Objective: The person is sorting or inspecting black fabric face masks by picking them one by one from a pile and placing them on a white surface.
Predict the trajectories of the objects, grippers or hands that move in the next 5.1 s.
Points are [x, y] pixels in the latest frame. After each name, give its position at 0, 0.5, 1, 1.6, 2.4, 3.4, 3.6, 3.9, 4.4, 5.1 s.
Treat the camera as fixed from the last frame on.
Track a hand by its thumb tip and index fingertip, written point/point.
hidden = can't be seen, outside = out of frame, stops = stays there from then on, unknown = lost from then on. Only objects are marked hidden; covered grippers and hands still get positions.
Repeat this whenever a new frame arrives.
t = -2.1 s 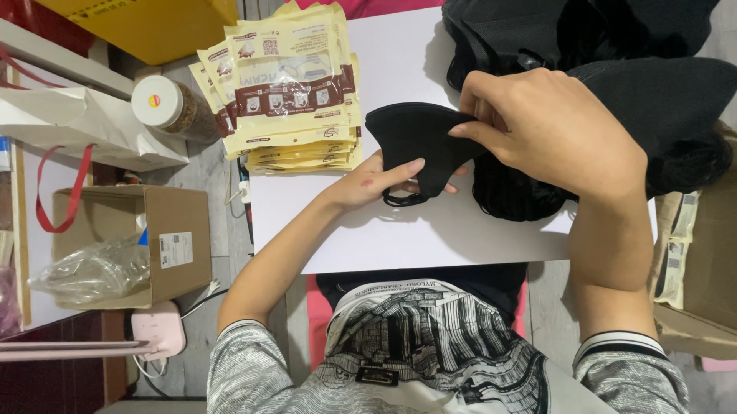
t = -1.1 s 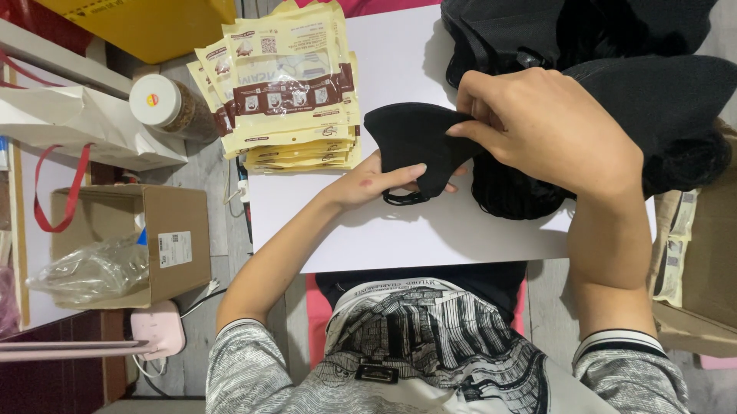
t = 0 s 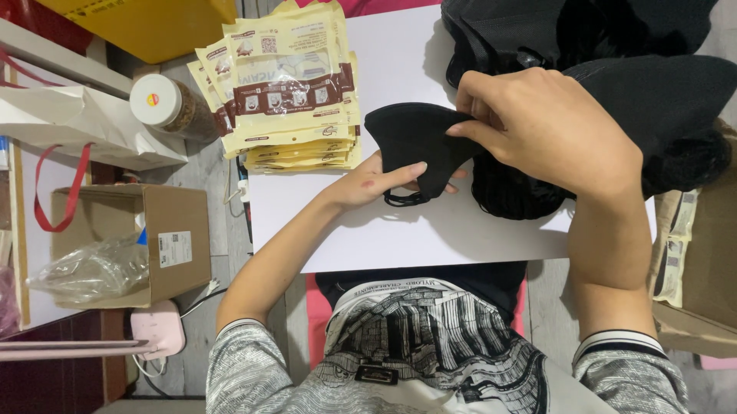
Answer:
stack of black face masks: [420, 143] [421, 140] [423, 138] [418, 126] [416, 115] stops
left hand: [425, 166]/[452, 147] [424, 170]/[450, 147] [422, 169]/[453, 151] [419, 152]/[448, 141] [416, 140]/[444, 136] stops
right hand: [455, 132]/[474, 116] [457, 128]/[473, 112] [460, 124]/[475, 107] [470, 117]/[482, 85] [582, 84]/[602, 49] [594, 91]/[606, 55] [596, 88]/[609, 51] stops

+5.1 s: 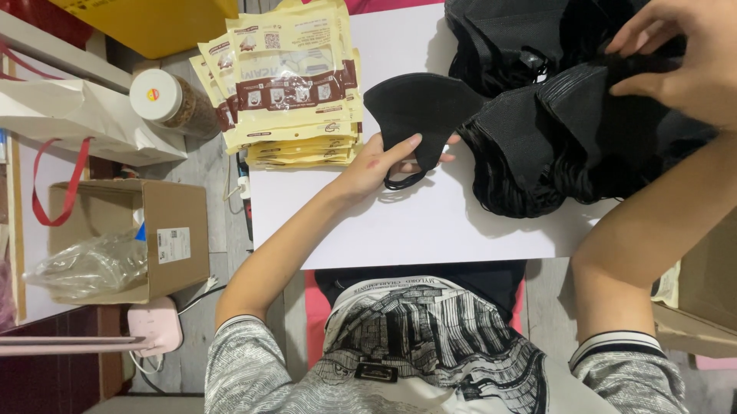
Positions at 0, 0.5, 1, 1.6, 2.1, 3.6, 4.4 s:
black face mask: [647, 123] [646, 122] [650, 120] [647, 117] [648, 114] [642, 71] hidden
right hand: [605, 89]/[615, 47] [602, 86]/[624, 57] [602, 81]/[630, 61] [607, 73]/[642, 58] [633, 60]/[657, 59] [665, 10]/[661, 28] [569, 64]/[566, 66]

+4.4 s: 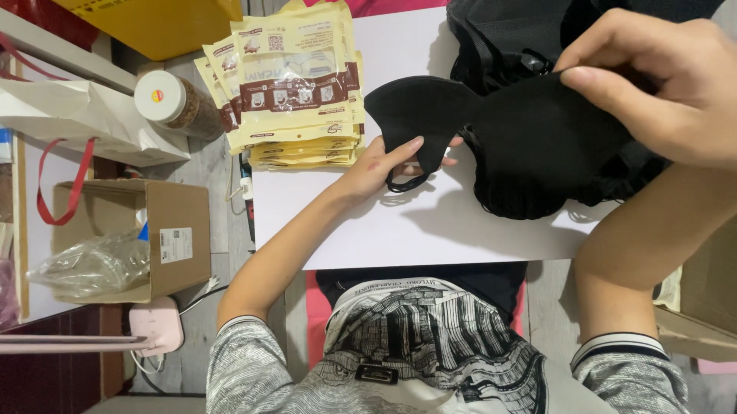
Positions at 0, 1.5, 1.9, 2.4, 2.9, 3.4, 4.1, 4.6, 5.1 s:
stack of black face masks: [420, 115] [420, 113] [423, 114] [421, 116] [418, 112] [424, 125] [428, 134] [427, 149] [426, 163]
black face mask: [550, 136] [471, 179] [453, 182] [441, 173] [426, 155] [429, 137] [431, 137] hidden hidden
left hand: [423, 140]/[452, 138] [422, 141]/[440, 143] [423, 143]/[444, 142] [422, 143]/[435, 142] [414, 161]/[435, 148] [428, 167]/[442, 161] [424, 172]/[446, 155] [416, 148]/[429, 99] [410, 135]/[436, 123]
right hand: [568, 70]/[565, 72] [499, 161]/[473, 147] [489, 167]/[470, 157] [477, 160]/[474, 146] [461, 140]/[467, 130] [466, 112]/[483, 104] [461, 111]/[474, 95] [454, 129]/[461, 100] [451, 142]/[453, 119]

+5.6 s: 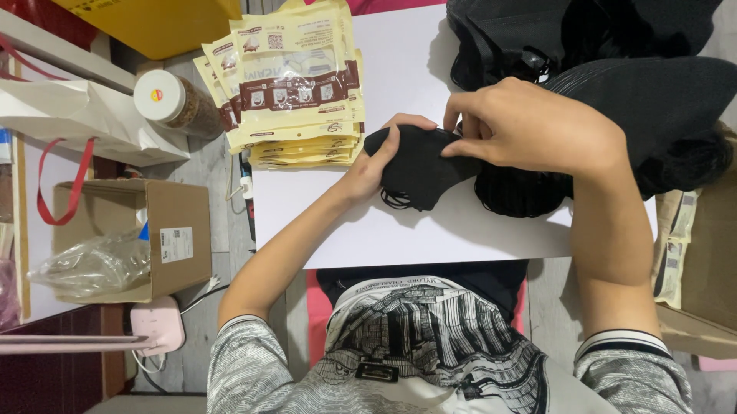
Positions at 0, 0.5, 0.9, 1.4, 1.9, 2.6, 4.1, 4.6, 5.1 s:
stack of black face masks: [420, 164] [423, 164] [423, 160] [420, 142] [424, 131] [422, 128] [415, 110] stops
left hand: [396, 127]/[432, 130] [411, 140]/[437, 126] [408, 138]/[437, 117] [427, 168]/[456, 150] [425, 155]/[456, 142] [424, 149]/[455, 141] [416, 132]/[447, 126] stops
right hand: [448, 155]/[465, 138] [453, 159]/[474, 145] [452, 151]/[479, 141] [455, 130]/[473, 116] [462, 115]/[480, 105] [462, 114]/[473, 94] [579, 90]/[596, 52] [578, 100]/[586, 59] [579, 101]/[587, 64]

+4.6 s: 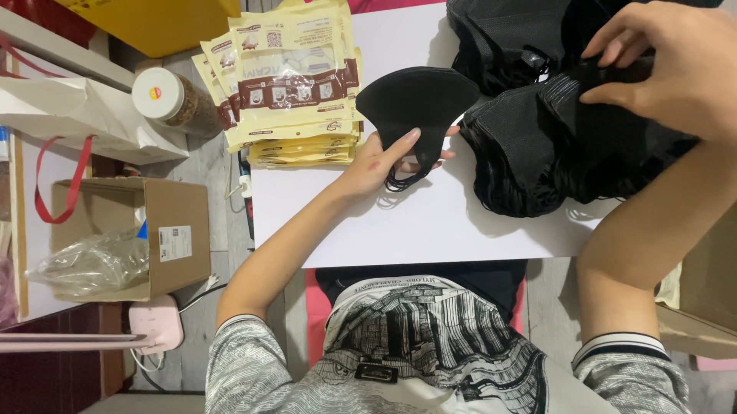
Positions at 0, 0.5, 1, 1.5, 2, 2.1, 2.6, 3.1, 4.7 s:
right hand: [581, 99]/[590, 57] [582, 100]/[591, 63] [581, 104]/[594, 81] [589, 102]/[602, 71] [583, 99]/[600, 85] [584, 96]/[602, 85] [592, 84]/[610, 76] [599, 63]/[608, 58] unknown

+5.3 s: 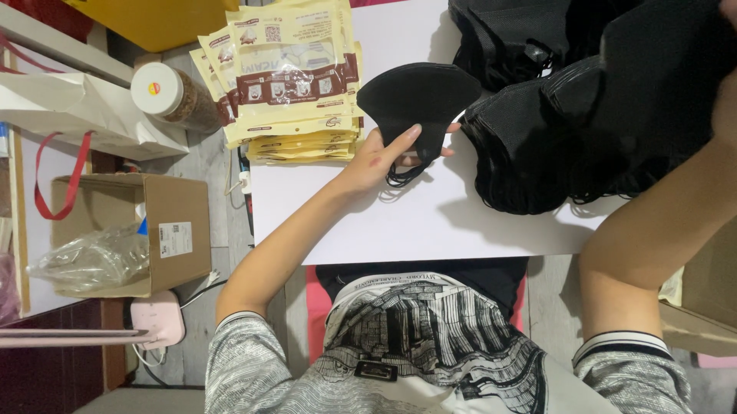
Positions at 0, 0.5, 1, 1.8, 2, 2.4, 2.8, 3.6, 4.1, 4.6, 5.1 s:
black face mask: hidden [641, 76] [630, 92] [589, 119] [582, 119] [570, 134] [518, 147] [445, 186] [419, 172] [411, 162] [414, 133]
left hand: [422, 123]/[447, 123] [421, 127]/[447, 121] [421, 128]/[447, 123] [421, 128]/[449, 126] [422, 128]/[450, 128] [421, 127]/[450, 127] [419, 128]/[435, 137] [423, 129]/[439, 135] [420, 130]/[436, 127] [423, 137]/[436, 122] [423, 158]/[439, 112]

